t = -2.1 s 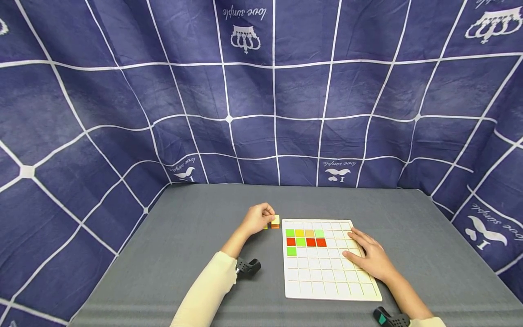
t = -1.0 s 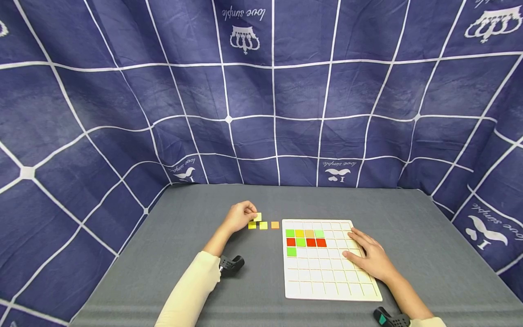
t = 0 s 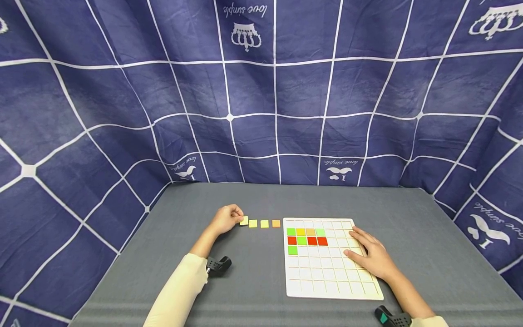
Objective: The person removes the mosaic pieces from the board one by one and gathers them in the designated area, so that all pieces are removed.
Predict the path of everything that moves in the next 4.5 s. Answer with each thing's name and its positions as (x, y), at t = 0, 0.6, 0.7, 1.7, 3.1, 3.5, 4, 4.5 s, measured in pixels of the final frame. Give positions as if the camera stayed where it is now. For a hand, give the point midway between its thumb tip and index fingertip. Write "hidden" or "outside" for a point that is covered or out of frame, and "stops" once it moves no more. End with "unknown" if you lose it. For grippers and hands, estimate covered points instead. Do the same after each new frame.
left hand: (238, 220) (237, 223) (237, 223) (241, 220) (276, 228) (285, 230) (290, 232) (293, 232)

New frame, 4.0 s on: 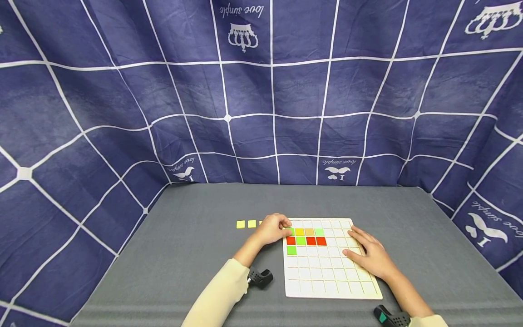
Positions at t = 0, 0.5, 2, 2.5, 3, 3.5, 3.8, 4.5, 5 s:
bright green mosaic tile: (292, 232) (291, 231) (279, 231) (277, 233) stops
left hand: (289, 233) (291, 233) (279, 229) (276, 231) (275, 233) (277, 232) (282, 231) (292, 231) (299, 234)

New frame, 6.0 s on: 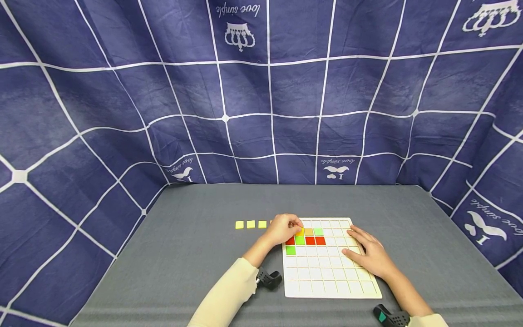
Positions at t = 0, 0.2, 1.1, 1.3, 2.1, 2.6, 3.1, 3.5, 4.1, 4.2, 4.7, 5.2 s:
golden yellow mosaic tile: (300, 233) (298, 233) (286, 232) (285, 232) (276, 231) (269, 231) (265, 234) stops
left hand: (299, 231) (297, 229) (285, 229) (284, 229) (275, 229) (267, 229) (263, 232) (262, 233) (266, 231) (268, 230) (280, 230) (290, 232)

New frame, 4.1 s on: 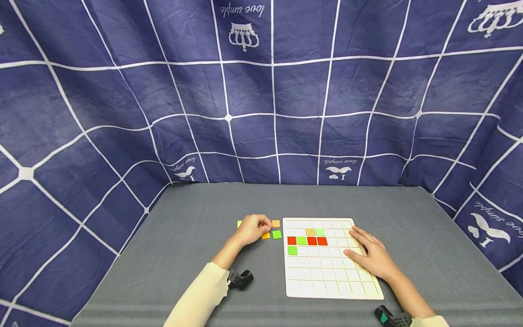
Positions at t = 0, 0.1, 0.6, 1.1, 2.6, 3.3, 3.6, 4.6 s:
peach orange mosaic tile: (311, 233) (311, 233) (311, 233) (311, 233) (311, 231) (312, 233) (305, 232) (290, 232)
left hand: (268, 230) (270, 230) (282, 230) (292, 232) (312, 234) (312, 231) (306, 230) (289, 231)

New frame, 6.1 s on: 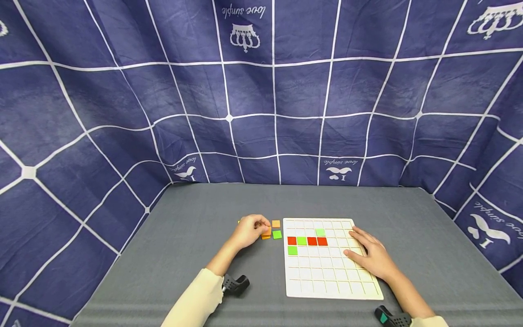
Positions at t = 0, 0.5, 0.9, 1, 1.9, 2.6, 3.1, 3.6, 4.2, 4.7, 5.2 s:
peach orange mosaic tile: (266, 232) (259, 232) (254, 233) stops
left hand: (265, 230) (258, 230) (252, 232) (251, 232) (252, 233) (269, 231) (280, 233) (292, 232) (304, 233) (313, 234) (320, 234)

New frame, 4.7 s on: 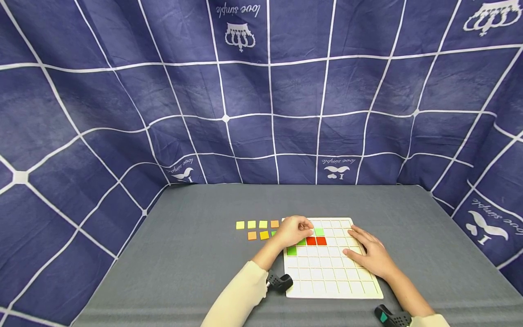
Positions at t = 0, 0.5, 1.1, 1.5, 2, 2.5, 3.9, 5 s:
mint green mosaic tile: (320, 233) (320, 233) (320, 231) (319, 231) (319, 232) (312, 232) (291, 231) (275, 232)
left hand: (311, 234) (319, 234) (321, 234) (322, 234) (320, 230) (312, 230) (292, 229) (274, 230)

